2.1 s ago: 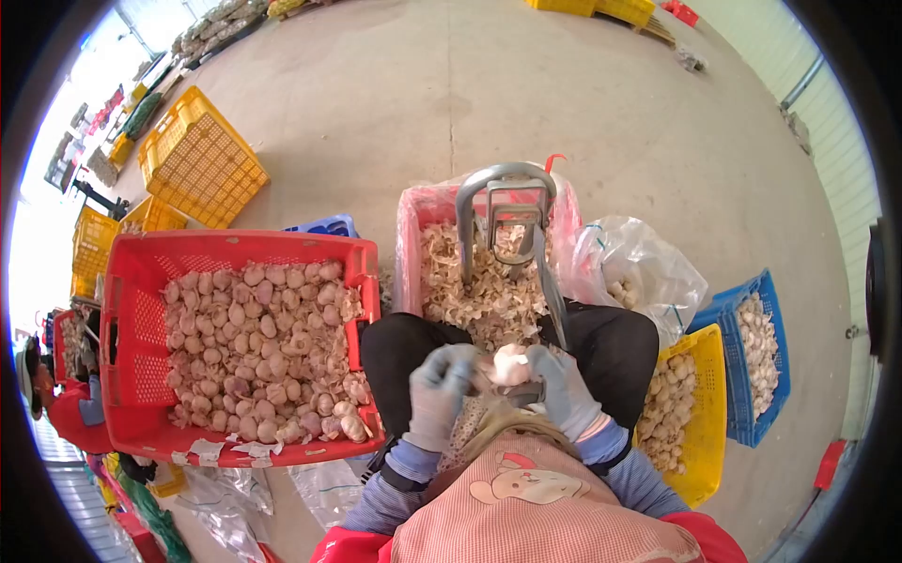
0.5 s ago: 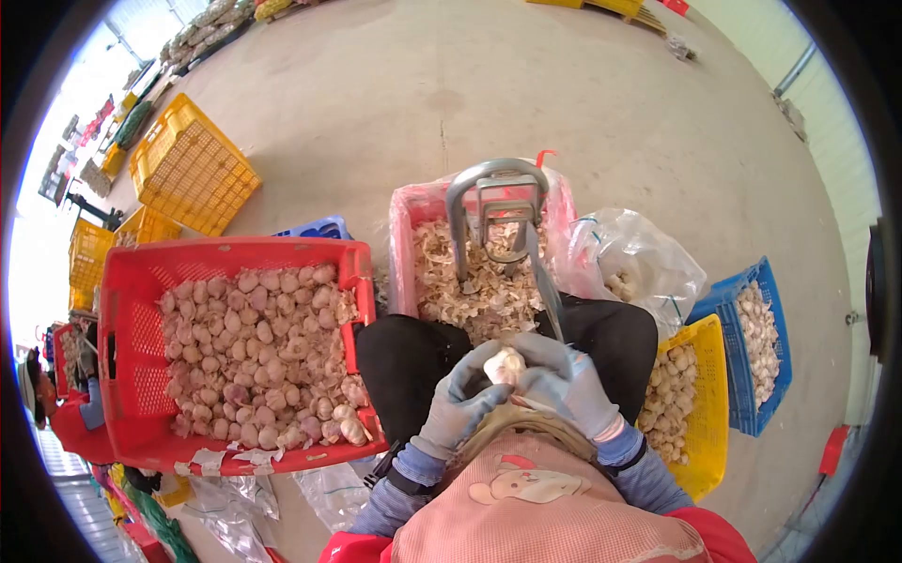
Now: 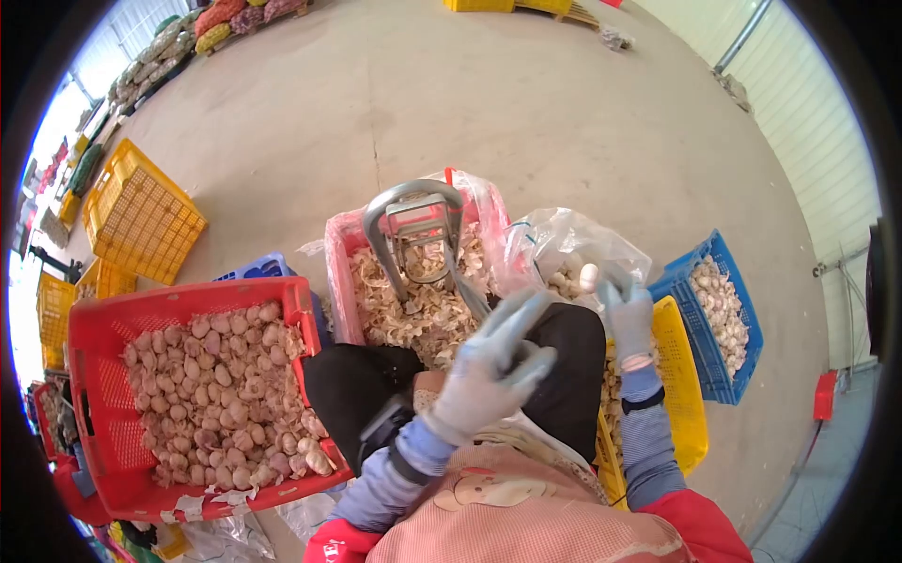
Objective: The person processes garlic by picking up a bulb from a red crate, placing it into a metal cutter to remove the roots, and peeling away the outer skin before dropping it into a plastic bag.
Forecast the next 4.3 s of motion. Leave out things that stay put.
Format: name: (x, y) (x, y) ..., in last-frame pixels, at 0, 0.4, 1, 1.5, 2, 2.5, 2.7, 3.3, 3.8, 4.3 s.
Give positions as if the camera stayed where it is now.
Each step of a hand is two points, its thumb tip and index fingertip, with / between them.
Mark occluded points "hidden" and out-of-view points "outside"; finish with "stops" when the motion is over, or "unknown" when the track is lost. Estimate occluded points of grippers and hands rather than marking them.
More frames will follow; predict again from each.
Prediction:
white garlic bulb: hidden hidden (274, 397) (464, 370) (470, 364) hidden hidden hidden hidden hidden
white garlic bulb: (318, 460) (318, 460) (318, 460) (318, 460) (318, 460) (313, 456) (311, 454) (428, 351) (436, 319) (432, 336)
metal garlic cutter lever: (469, 293) (469, 293) (469, 293) (469, 293) (469, 293) (469, 293) (469, 293) (483, 307) (477, 296) (470, 286)
left hand: (545, 358)/(540, 294) (268, 424)/(261, 415) (245, 384)/(274, 378) (439, 391)/(409, 348) (473, 394)/(463, 344) (328, 464)/(312, 449) (320, 458)/(313, 441) (411, 335)/(437, 338) (421, 314)/(434, 318) (421, 321)/(441, 319)
right hand: (610, 281)/(611, 271) (493, 375)/(486, 367) (446, 409)/(435, 390) (468, 359)/(461, 360) (466, 373)/(460, 353) (644, 356)/(642, 344) (565, 368)/(561, 345) (511, 340)/(491, 341) (507, 343)/(502, 338) (477, 326)/(491, 300)

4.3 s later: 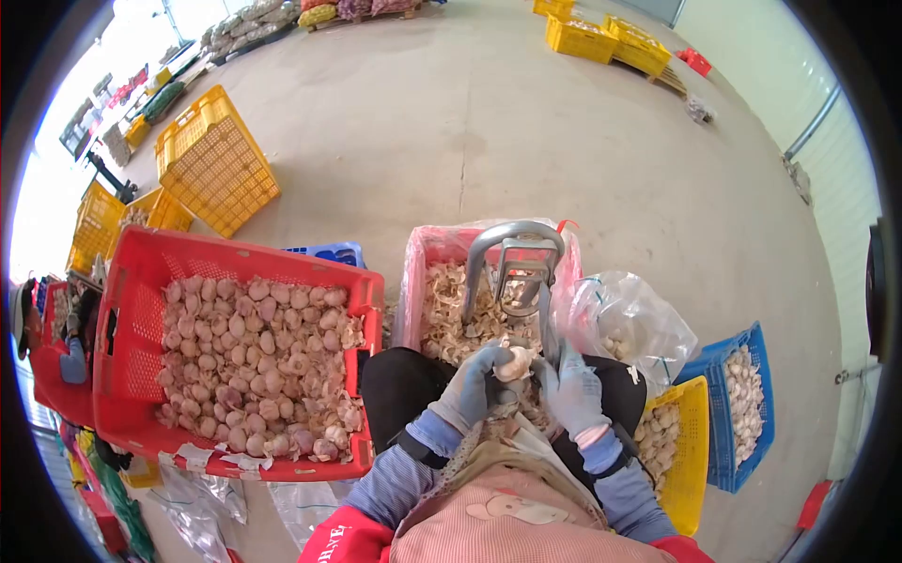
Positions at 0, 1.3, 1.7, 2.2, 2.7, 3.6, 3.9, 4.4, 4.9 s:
white garlic bulb: (512, 363) (538, 409) (506, 363) (515, 327) (518, 324) (533, 398) (574, 397) (533, 429) (538, 418)
left hand: (505, 347)/(520, 350) (491, 376)/(465, 324) (511, 382)/(500, 336) (525, 346)/(508, 325) (529, 338)/(515, 327) (527, 417)/(529, 404) (524, 473)/(528, 474) (538, 442)/(541, 397) (526, 436)/(537, 390)
right hand: (544, 364)/(561, 344) (522, 424)/(533, 371) (534, 370)/(552, 342) (552, 382)/(549, 372) (554, 385)/(560, 368) (542, 390)/(533, 377) (601, 365)/(556, 378) (547, 408)/(541, 416) (533, 418)/(528, 407)

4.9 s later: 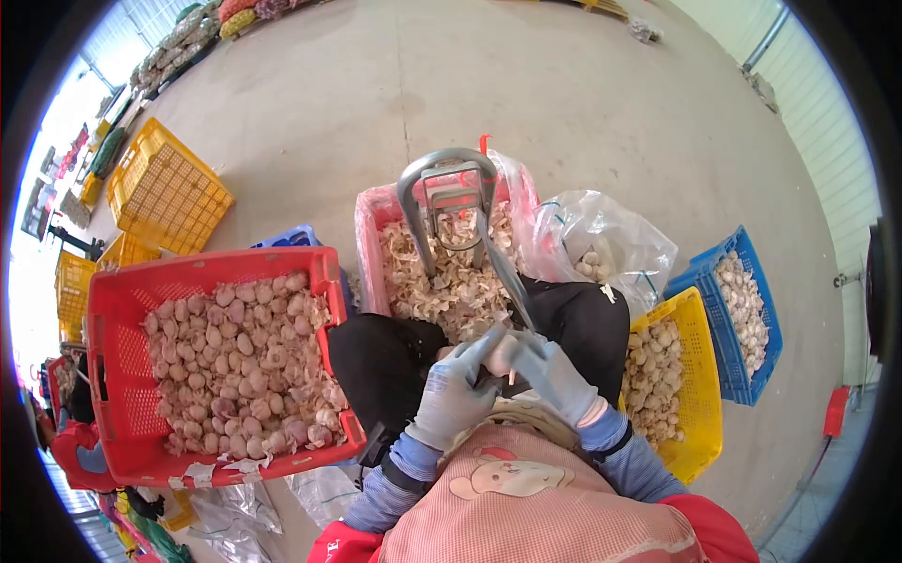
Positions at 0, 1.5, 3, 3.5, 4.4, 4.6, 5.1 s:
purple-tinged garlic bulb: (320, 435) (335, 382) (461, 269) (474, 317) (495, 351) (485, 351) (506, 362)
left hand: (498, 378)/(498, 325) (322, 383)/(331, 365) (471, 281)/(454, 262) (476, 326)/(476, 311) (475, 322)/(500, 323) (474, 329)/(481, 312) (471, 359)/(485, 350)
right hand: (500, 357)/(496, 346) (514, 335)/(496, 318) (506, 310)/(516, 301) (480, 342)/(480, 297) (499, 351)/(503, 337) (475, 363)/(473, 333) (524, 369)/(488, 337)

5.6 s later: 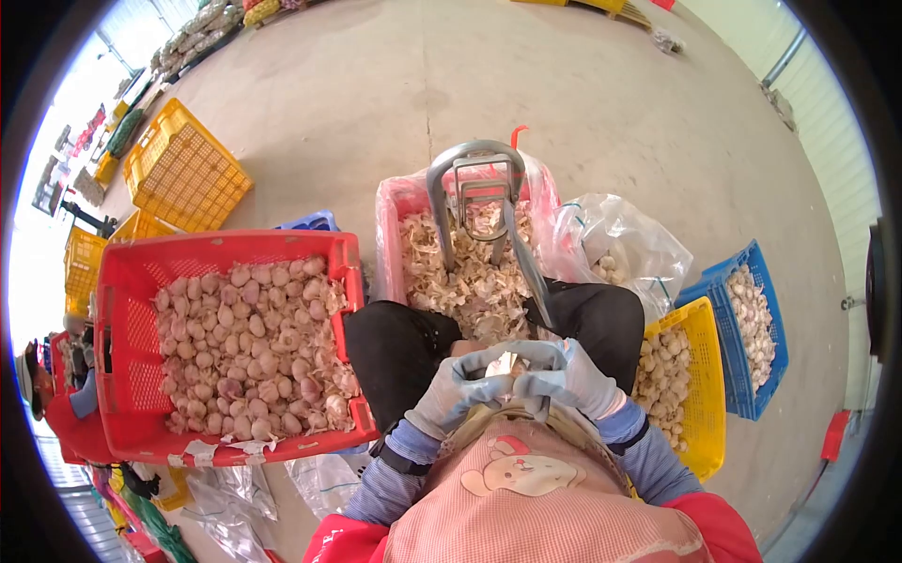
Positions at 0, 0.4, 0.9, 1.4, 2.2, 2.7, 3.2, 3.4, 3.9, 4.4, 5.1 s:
purple-tinged garlic bulb: (506, 370) (485, 355) (505, 356) (517, 375) (521, 347) (518, 350) (511, 361) (514, 361) (505, 362) (497, 360) (545, 342)
left hand: (505, 378)/(514, 359) (495, 367)/(484, 332) (498, 348)/(499, 335) (493, 373)/(509, 364) (497, 351)/(503, 332) (514, 366)/(507, 368) (524, 385)/(501, 333) (525, 381)/(505, 337) (479, 336)/(502, 341) (479, 339)/(484, 345) (494, 358)/(500, 351)
right hand: (520, 378)/(504, 359) (529, 337)/(521, 327) (508, 381)/(509, 335) (517, 399)/(507, 351) (507, 367)/(528, 338) (519, 348)/(511, 329) (528, 322)/(513, 333) (527, 325)/(515, 341) (513, 335)/(513, 343) (491, 368)/(501, 343) (552, 332)/(548, 322)

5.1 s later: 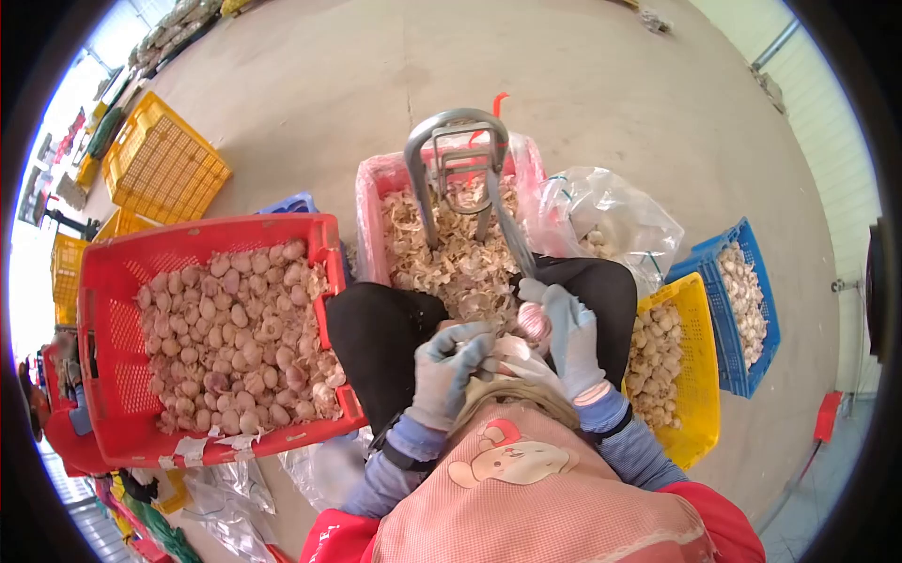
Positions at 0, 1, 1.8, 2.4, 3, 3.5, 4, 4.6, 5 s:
white garlic bulb: (323, 397) hidden (464, 343) (445, 321) (458, 327) (579, 317) hidden hidden hidden
pinkish garlic bulb: hidden hidden hidden hidden hidden hidden hidden (444, 262) (452, 235)
left hand: (481, 338)/(487, 330) (329, 391)/(308, 385) (470, 355)/(459, 302) (464, 333)/(438, 297) (451, 348)/(445, 301) (461, 364)/(464, 326) (301, 374)/(280, 364) (444, 280)/(443, 247) (459, 241)/(462, 228)
right hand: (541, 309)/(537, 299) (618, 249)/(623, 240) (485, 354)/(465, 324) (512, 299)/(508, 284) (488, 336)/(482, 315) (596, 317)/(578, 298) (630, 285)/(631, 263) (570, 265)/(531, 278) (546, 278)/(525, 283)

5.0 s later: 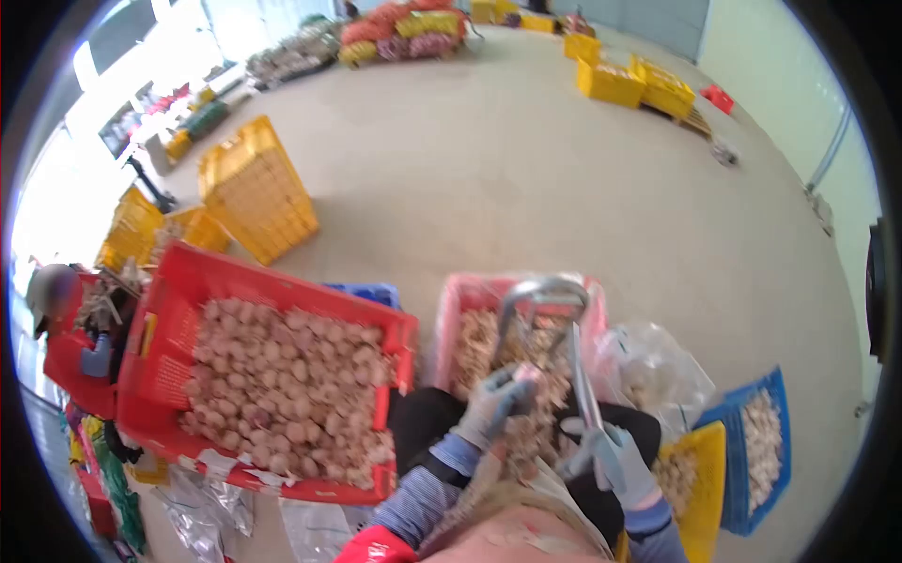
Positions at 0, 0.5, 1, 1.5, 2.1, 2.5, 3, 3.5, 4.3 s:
pinkish garlic bulb: (524, 376) (511, 398) (512, 435) (542, 449) (515, 414) (543, 383) (540, 387) (535, 400) hidden
left hand: (529, 383)/(533, 371) (507, 401)/(516, 384) (511, 435)/(519, 429) (534, 464)/(531, 422) (518, 430)/(510, 393) (541, 385)/(542, 370) (522, 380)/(540, 386) (529, 402)/(536, 388) (353, 415)/(340, 393)
right hand: (591, 429)/(573, 428) (569, 425)/(589, 397) (529, 450)/(528, 450) (559, 446)/(536, 447) (557, 411)/(571, 391) (577, 417)/(568, 419) (578, 427)/(578, 415) (578, 415)/(592, 387) (593, 448)/(587, 433)

